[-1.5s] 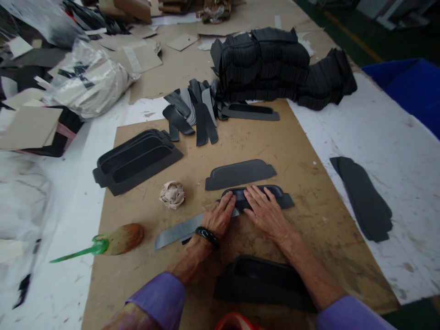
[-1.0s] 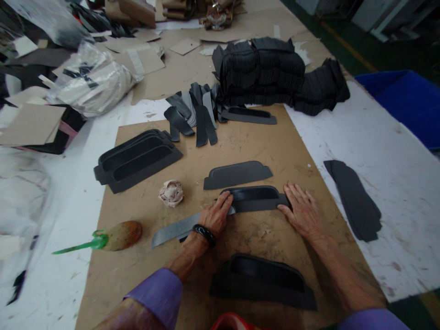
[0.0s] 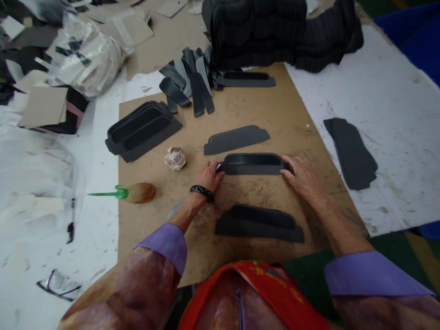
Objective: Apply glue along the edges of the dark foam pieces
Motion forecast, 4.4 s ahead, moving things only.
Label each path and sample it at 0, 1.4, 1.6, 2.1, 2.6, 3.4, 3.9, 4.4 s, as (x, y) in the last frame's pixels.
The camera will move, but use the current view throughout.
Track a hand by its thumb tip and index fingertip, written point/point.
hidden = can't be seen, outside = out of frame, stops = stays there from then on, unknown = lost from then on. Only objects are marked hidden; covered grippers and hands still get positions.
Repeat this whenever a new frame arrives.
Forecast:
dark foam piece with glued black strip: (253, 165) (260, 218) (257, 216) (264, 218) stops
glossy black strip with grey back: hidden hidden hidden hidden (226, 178) (229, 169) stops
light grey strip: (180, 205) (196, 223) (194, 224) (185, 225) (174, 226) (187, 210) hidden hidden
left hand: (222, 172)/(221, 165) (230, 224)/(241, 212) (234, 223)/(240, 212) (232, 197)/(239, 193) (211, 191)/(208, 200) (214, 171)/(212, 177) (208, 172)/(209, 176) (212, 169)/(212, 177)
right hand: (282, 170)/(281, 158) (281, 225)/(289, 204) (266, 232)/(278, 207) (236, 219)/(234, 202) (247, 172)/(248, 173) (253, 164)/(253, 163) (251, 163)/(255, 170) (257, 162)/(260, 173)

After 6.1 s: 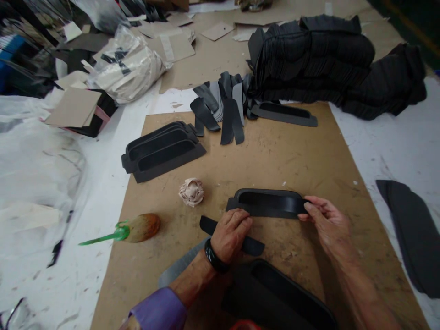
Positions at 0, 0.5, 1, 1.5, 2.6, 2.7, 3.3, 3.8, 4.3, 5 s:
glossy black strip with grey back: (272, 202) (268, 199) (267, 199) (267, 195) stops
left hand: (247, 228)/(254, 222) (245, 224)/(255, 211) (245, 223)/(253, 207) (245, 218)/(252, 204) (247, 217)/(253, 203) (247, 217)/(253, 203) (247, 218)/(254, 203) (247, 218)/(254, 202) (239, 216)/(247, 206) (243, 198)/(236, 198)
right hand: (305, 203)/(306, 199) (299, 200)/(300, 197) (297, 199)/(298, 197) (297, 197)/(300, 193) (297, 195)/(302, 191) (299, 195)/(304, 191) (297, 221)/(285, 207) (287, 215)/(287, 201) (279, 216)/(281, 200) (280, 216)/(283, 200)

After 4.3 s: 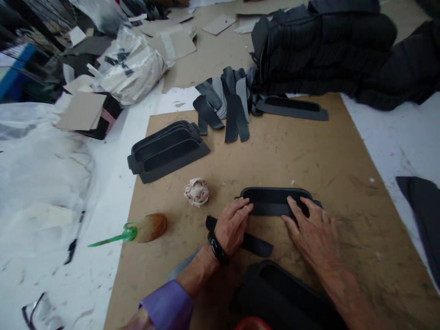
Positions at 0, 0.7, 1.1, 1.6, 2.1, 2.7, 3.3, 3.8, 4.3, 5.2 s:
left hand: (247, 217)/(255, 206) (251, 198)/(243, 198) (253, 200)/(247, 199) (254, 200)/(247, 197) (254, 201)/(247, 197) (249, 207)/(254, 193) (277, 227)/(266, 194) (278, 230)/(265, 193) (279, 232)/(266, 195) (252, 188)/(256, 179)
right hand: (289, 216)/(291, 200) (291, 216)/(293, 200) (291, 216)/(294, 201) (288, 216)/(292, 200) (279, 204)/(280, 190) (257, 220)/(254, 199) (271, 220)/(276, 191) (283, 216)/(290, 187) (288, 214)/(295, 188) (273, 173)/(285, 155)

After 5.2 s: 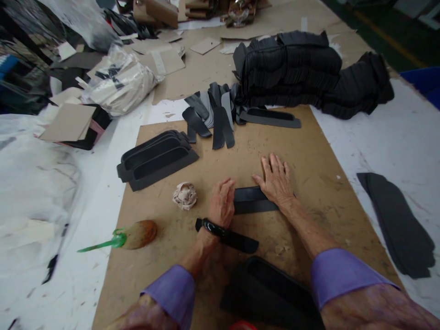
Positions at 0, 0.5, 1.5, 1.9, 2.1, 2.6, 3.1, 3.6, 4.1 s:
dark grey foam piece with tabs: (252, 200) (252, 200) (252, 200) (252, 200) (264, 205) (268, 227) outside outside outside
glossy black strip with grey back: (250, 194) (250, 194) (250, 194) (250, 194) (263, 198) (268, 221) (261, 274) outside outside
left hand: (235, 190)/(239, 182) (251, 184)/(245, 167) (250, 184)/(247, 167) (250, 183)/(246, 167) (249, 182)/(244, 169) (238, 214)/(236, 210) (222, 270)/(225, 255) (199, 322)/(205, 305) (250, 320)/(248, 302)
right hand: (255, 176)/(264, 159) (257, 175)/(265, 159) (265, 177)/(271, 161) (299, 184)/(295, 178) (290, 201)/(291, 198) (304, 225)/(311, 225) (331, 309)/(318, 274) outside outside

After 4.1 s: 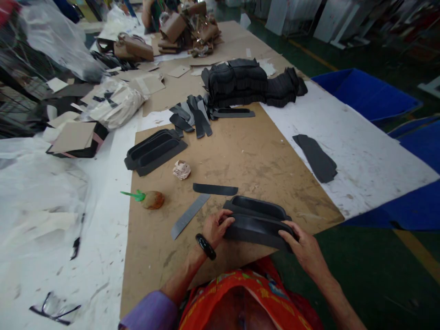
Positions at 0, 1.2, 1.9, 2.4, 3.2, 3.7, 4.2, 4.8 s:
dark grey foam piece with tabs: (256, 228) (255, 219) (256, 216) (257, 224) (257, 225) (258, 223) (247, 213) (208, 163)
small stack of dark foam pieces: (256, 213) (255, 221) (256, 219) (256, 226) (256, 227) (258, 225) (250, 213) (219, 169)
glossy black strip with grey back: (257, 223) (256, 212) hidden hidden hidden hidden (247, 207) (208, 161)
left hand: (233, 218)/(232, 215) (232, 218)/(228, 203) (229, 222)/(229, 211) (240, 230)/(238, 219) (239, 227)/(240, 227) (240, 227)/(239, 225) (232, 219)/(229, 211) (203, 177)/(201, 175)
right hand: (281, 231)/(280, 224) (276, 227)/(281, 221) (280, 227)/(281, 222) (276, 232)/(273, 222) (274, 232)/(270, 227) (274, 230)/(272, 226) (264, 212)/(263, 209) (231, 162)/(233, 161)

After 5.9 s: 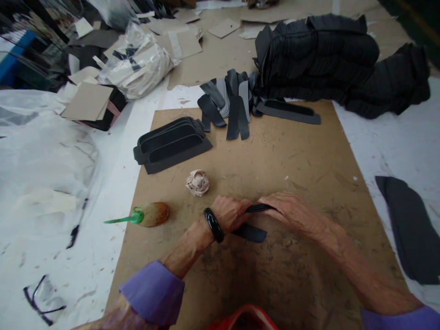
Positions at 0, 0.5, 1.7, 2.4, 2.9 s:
dark grey foam piece with tabs: hidden hidden (105, 129) (162, 157) (164, 159)
small stack of dark foam pieces: (257, 208) (264, 206) (101, 124) (161, 155) (163, 157)
glossy black strip with grey back: hidden hidden (100, 123) (160, 153) (162, 155)
left hand: (250, 213)/(245, 213) (247, 213)/(244, 210) (79, 145)/(97, 148) (155, 167)/(145, 164) (150, 171)/(143, 165)
right hand: (268, 210)/(260, 204) (285, 210)/(274, 203) (182, 120)/(184, 114) (194, 149)/(195, 139) (195, 150)/(197, 138)

